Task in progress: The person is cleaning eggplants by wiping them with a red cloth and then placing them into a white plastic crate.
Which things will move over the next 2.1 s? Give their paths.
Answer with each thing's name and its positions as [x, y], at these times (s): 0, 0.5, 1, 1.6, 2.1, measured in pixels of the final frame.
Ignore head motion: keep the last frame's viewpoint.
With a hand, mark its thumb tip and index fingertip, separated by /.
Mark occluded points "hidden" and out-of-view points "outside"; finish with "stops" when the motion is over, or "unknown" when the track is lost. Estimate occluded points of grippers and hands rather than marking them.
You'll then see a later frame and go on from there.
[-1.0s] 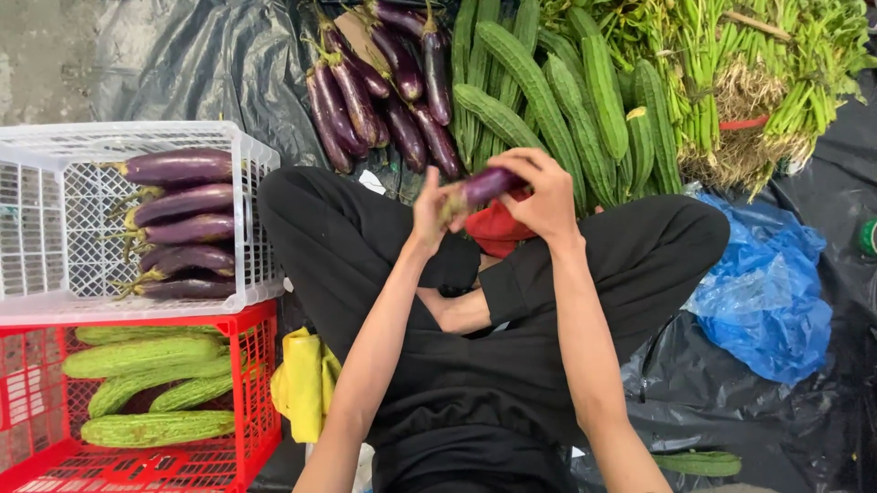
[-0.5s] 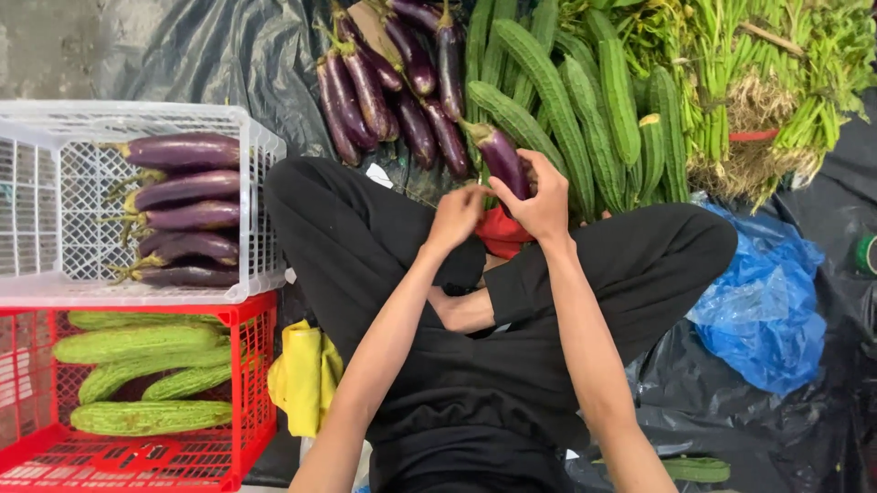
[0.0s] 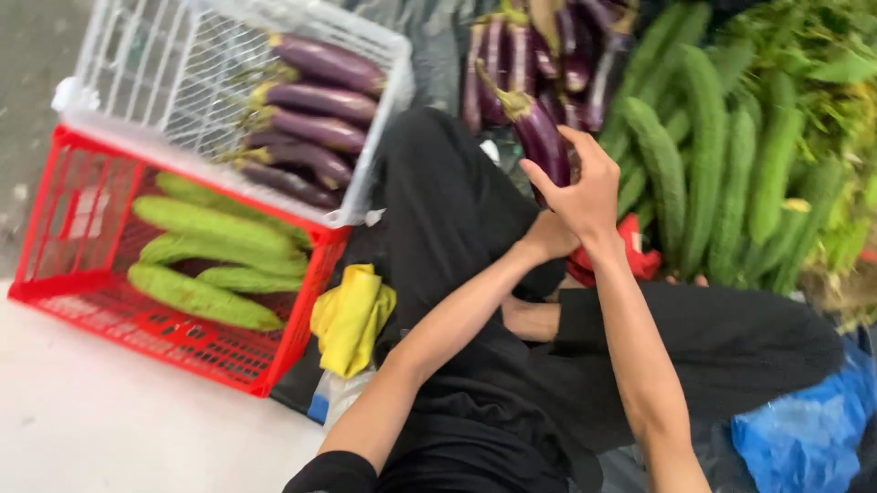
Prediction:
plump purple eggplant: [541, 141] [268, 148] [285, 177] stops
red cloth: [619, 255] [619, 255] [619, 255] [596, 244] [633, 241]
left hand: [589, 232]/[584, 229] [593, 237]/[557, 231] [594, 210]/[558, 237] [576, 186]/[549, 162] [580, 156]/[568, 167]
right hand: [525, 162]/[555, 130] [256, 181]/[251, 129] [300, 207]/[286, 163] [599, 248]/[638, 194] [675, 214]/[671, 208]

